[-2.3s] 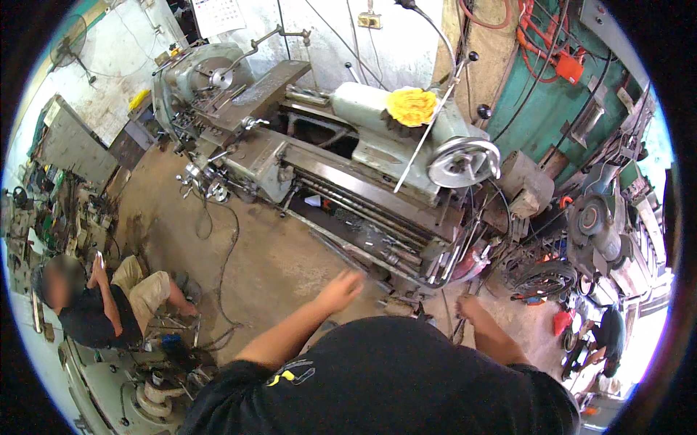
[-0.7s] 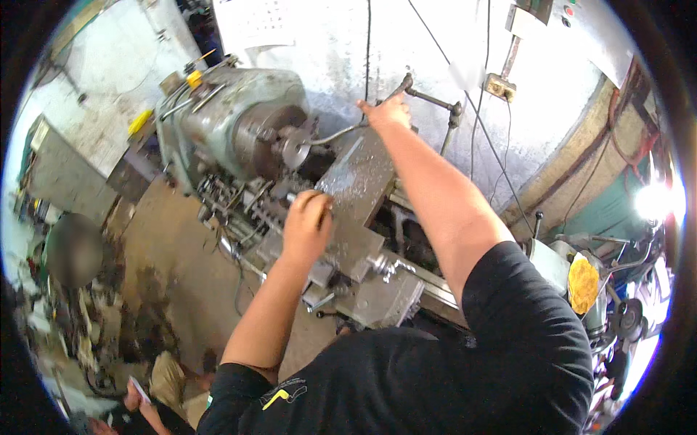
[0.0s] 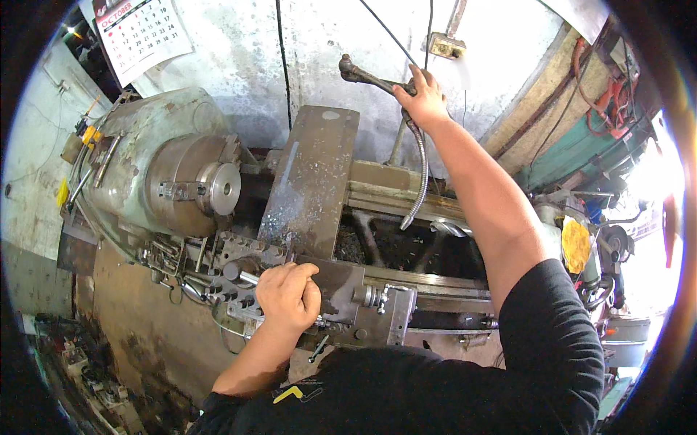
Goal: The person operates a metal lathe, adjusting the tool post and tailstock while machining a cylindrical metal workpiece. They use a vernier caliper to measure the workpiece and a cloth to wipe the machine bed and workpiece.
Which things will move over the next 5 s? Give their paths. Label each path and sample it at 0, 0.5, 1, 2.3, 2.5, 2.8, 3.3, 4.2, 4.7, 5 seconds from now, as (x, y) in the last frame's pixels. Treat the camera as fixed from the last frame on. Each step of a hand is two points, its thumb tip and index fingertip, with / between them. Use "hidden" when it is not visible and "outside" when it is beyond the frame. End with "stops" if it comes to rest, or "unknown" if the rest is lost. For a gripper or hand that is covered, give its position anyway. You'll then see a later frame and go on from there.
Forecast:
jointed coolant pipe with flexible hose: (405, 96) (413, 88) (412, 89) (381, 96) (373, 91) (387, 91) (399, 76) (404, 74) stops
left hand: (310, 282)/(312, 270) (307, 282)/(309, 271) (305, 289)/(309, 277) (316, 283)/(312, 278) (317, 289)/(311, 282) (317, 293)/(312, 283) (318, 301)/(314, 287) (311, 277)/(311, 275) (336, 308)/(311, 292) (343, 373)/(342, 365)
right hand: (392, 89)/(411, 68) (394, 85)/(404, 73) (390, 80)/(408, 76) (350, 114)/(342, 107) (340, 99)/(332, 94) (356, 91)/(358, 90) (363, 88)/(373, 68) (423, 249)/(416, 239) (482, 345)/(483, 343) (491, 337)/(492, 335)

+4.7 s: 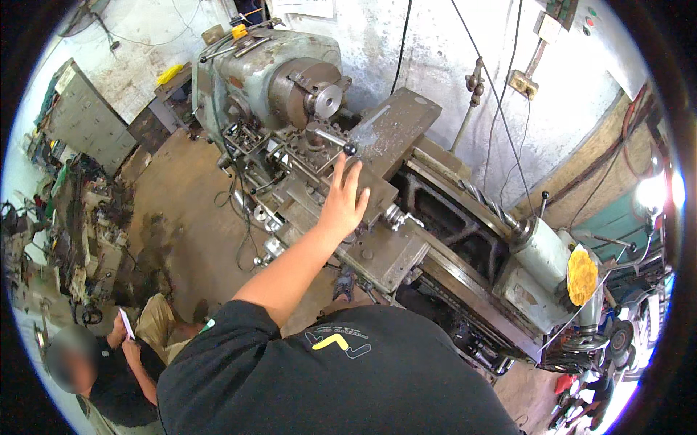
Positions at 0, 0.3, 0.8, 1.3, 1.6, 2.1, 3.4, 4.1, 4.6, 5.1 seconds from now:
large twist drill bit: (487, 203) (487, 203) (487, 203) (487, 203) (487, 203) (482, 201) (477, 198) (452, 207) (449, 330) (465, 348)
left hand: (366, 191)/(357, 163) (330, 295)/(333, 289) (279, 316)/(277, 317) (349, 279)/(349, 282) (458, 227)/(456, 228) (491, 200)/(495, 207) (489, 200)/(487, 204) (452, 183)/(449, 189) (443, 320)/(441, 324) (470, 345)/(464, 351)
right hand: (459, 365)/(459, 366) (470, 365)/(471, 365) (448, 326)/(450, 327) (547, 367)/(545, 372) (591, 352)/(596, 350) (585, 347)/(588, 344) (555, 360)/(555, 356) (580, 344)/(581, 341) (588, 349)/(592, 347) (561, 351)/(566, 345)

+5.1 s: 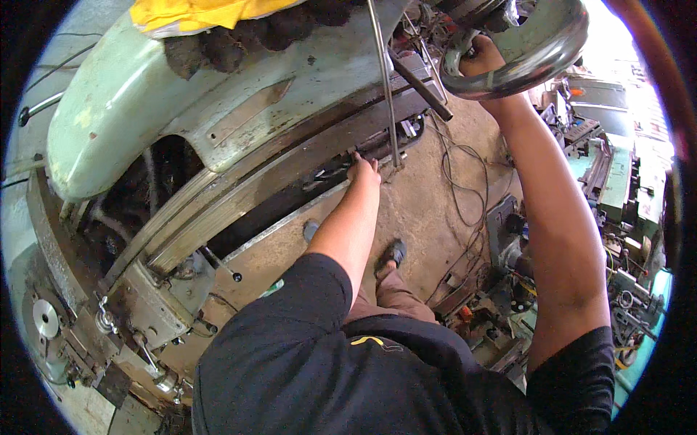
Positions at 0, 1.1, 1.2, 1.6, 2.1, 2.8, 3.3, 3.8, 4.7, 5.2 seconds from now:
chrome tailstock handwheel: (516, 46) (487, 30) (476, 17) outside hidden hidden hidden hidden hidden hidden
square tool post with boring bar: (79, 360) (79, 360) (79, 360) (79, 360) (79, 360) (79, 360) (79, 360) (79, 360) (76, 359) (78, 342)
cross-slide crank with round dial: (172, 386) (172, 386) (172, 386) (172, 386) (172, 386) (172, 388) (161, 406) (173, 384) (171, 388) (169, 390)
left hand: (350, 152)/(356, 158) (314, 225)/(312, 234) (287, 246)/(287, 247) (277, 354)/(281, 353) (303, 332)/(303, 329) (195, 351)/(206, 354) (186, 369)/(194, 369) (211, 352)/(213, 347) stops
right hand: (461, 54)/(457, 39) (453, 40)/(446, 7) (441, 41)/(444, 9) (445, 46)/(445, 24) (166, 104)/(243, 37) (166, 23)/outside (59, 284)/(46, 272) (79, 391)/(69, 384) (90, 360)/(61, 337) (72, 330)/(53, 314)

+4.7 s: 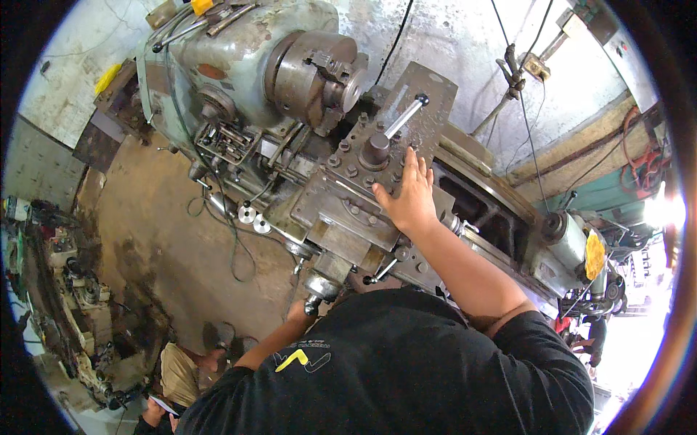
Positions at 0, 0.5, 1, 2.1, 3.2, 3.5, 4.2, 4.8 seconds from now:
square tool post with boring bar: (372, 160) (374, 161) (376, 161) (386, 155) (406, 171) (412, 173) (418, 178) (412, 175)
cross-slide crank with round dial: (317, 295) (317, 294) (318, 292) (334, 303) stops
carriage handwheel: (297, 252) (297, 252) (297, 252) (297, 252) (308, 256) (304, 255) (319, 265) (312, 256)
lathe carriage with cross slide: (379, 201) (379, 201) (379, 201) (379, 201) (393, 205) (390, 205) (399, 217) (382, 211)
left hand: (315, 306)/(314, 305) (317, 305)/(315, 305) (321, 308)/(318, 305) (299, 292)/(303, 289) (337, 296)/(336, 291) (287, 260)/(283, 259) (338, 279)/(335, 279) (288, 261)/(287, 262)
right hand: (377, 187)/(415, 150) (408, 165)/(414, 134) (410, 155)/(411, 140) (409, 128)/(414, 123) (442, 184)/(441, 167) (444, 184)/(445, 172) (447, 162)/(439, 151) (442, 158)/(433, 145)

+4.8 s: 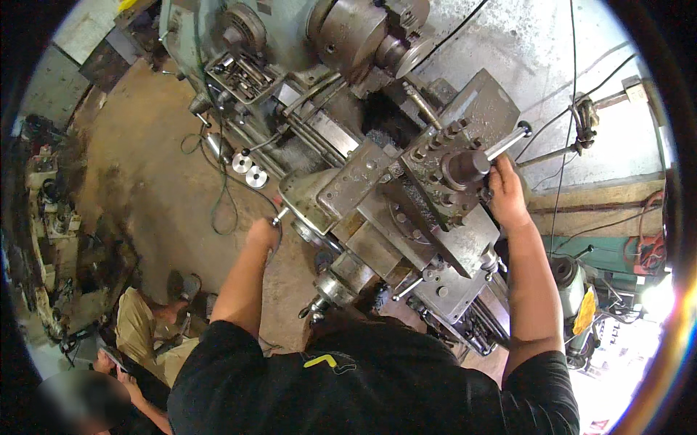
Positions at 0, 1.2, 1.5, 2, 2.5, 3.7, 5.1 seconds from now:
square tool post with boring bar: (452, 174) (429, 158) (431, 155) (428, 164) (429, 167) (455, 181) (455, 181)
chrome locking lever with black knob: (504, 144) (504, 144) (504, 144) (504, 144) (505, 191) (497, 187) (512, 207)
left hand: (278, 228)/(275, 228) (261, 280)/(256, 277) (344, 214)/(338, 200) (373, 180)/(369, 172) (373, 179)/(372, 172) (527, 223)/(521, 211) (279, 313)/(281, 302)
right hand: (494, 169)/(488, 152) (472, 152)/(468, 135) (475, 149)/(471, 131) (514, 152)/(522, 125) (515, 185)/(505, 204) (484, 270)/(481, 275) (433, 350)/(433, 347)

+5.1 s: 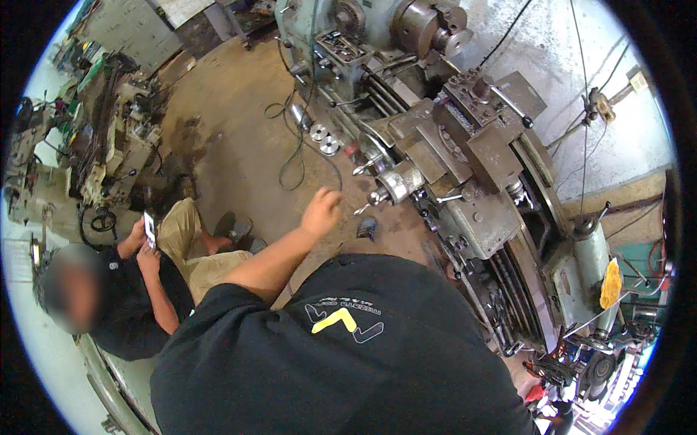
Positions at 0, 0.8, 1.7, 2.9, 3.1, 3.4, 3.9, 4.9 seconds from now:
steel vernier caliper: hidden hidden outside (399, 110) (407, 96) (490, 42) (495, 69) (475, 44)
left hand: (335, 208)/(340, 197) (291, 13)/(295, 19) outside (371, 88)/(371, 94) (376, 77)/(377, 80) (394, 66)/(397, 73) (456, 86)/(463, 91) (465, 69)/(469, 73)
right hand: (461, 311)/(461, 311) (428, 298)/(429, 299) (398, 276)/(395, 279) (382, 102)/(399, 99) (393, 90)/(410, 87) (485, 51)/(499, 46) (490, 75)/(486, 72) (479, 46)/(479, 47)

